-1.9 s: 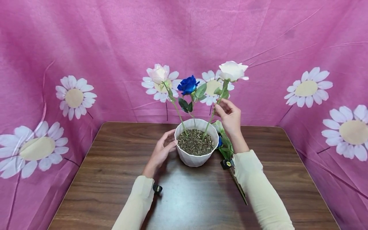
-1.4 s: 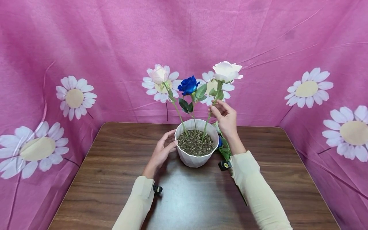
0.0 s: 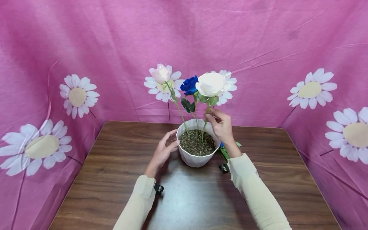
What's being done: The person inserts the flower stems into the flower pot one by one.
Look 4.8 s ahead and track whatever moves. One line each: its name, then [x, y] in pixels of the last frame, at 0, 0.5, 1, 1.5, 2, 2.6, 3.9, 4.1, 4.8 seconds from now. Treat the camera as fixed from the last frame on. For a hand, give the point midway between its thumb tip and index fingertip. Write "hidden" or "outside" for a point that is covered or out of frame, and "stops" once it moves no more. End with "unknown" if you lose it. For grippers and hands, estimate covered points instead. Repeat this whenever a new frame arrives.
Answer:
white rose: [208, 103] [206, 102] [211, 98] [206, 94] stops
pale green rose: [237, 145] [237, 145] [237, 145] [237, 145] [237, 145] [237, 145] [254, 158] [256, 157] [267, 148]
right hand: [211, 113] [207, 114] [214, 110] [230, 116] [244, 131] [247, 150] [246, 159] [248, 158] [253, 151]

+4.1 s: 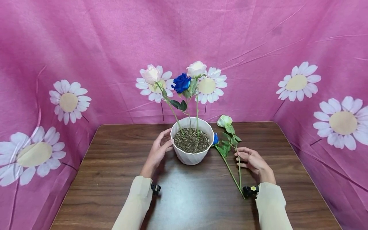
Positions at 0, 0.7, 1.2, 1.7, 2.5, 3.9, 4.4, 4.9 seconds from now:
pale green rose: [235, 145] [242, 136] [254, 128] [262, 114] [263, 101] [214, 99] [201, 100] [191, 102]
right hand: [241, 153] [245, 145] [251, 138] [257, 124] [250, 112] [206, 120] [199, 120] [193, 121]

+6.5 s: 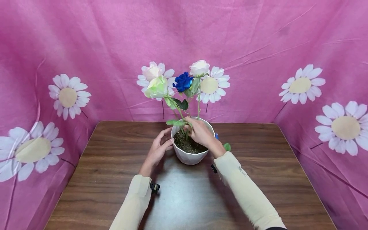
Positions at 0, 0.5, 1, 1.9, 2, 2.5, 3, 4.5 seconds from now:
lighter blue rose: [227, 148] [227, 148] [227, 148] [227, 148] [227, 148] [229, 163] [236, 153] [267, 135]
right hand: [188, 124] [186, 125] [205, 122] [233, 159] [232, 162] [232, 169] [235, 161] [253, 138]

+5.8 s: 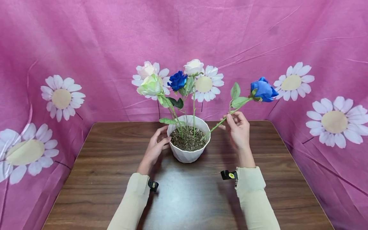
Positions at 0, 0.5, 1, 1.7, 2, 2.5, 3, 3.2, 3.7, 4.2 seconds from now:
lighter blue rose: [241, 105] [228, 108] [220, 108] [209, 108] [206, 107] [199, 108] [196, 110] [196, 110] [192, 112] [191, 114]
right hand: [233, 115] [220, 118] [214, 118] [205, 118] [203, 117] [198, 119] [196, 120] [196, 120] [193, 123] [192, 125]

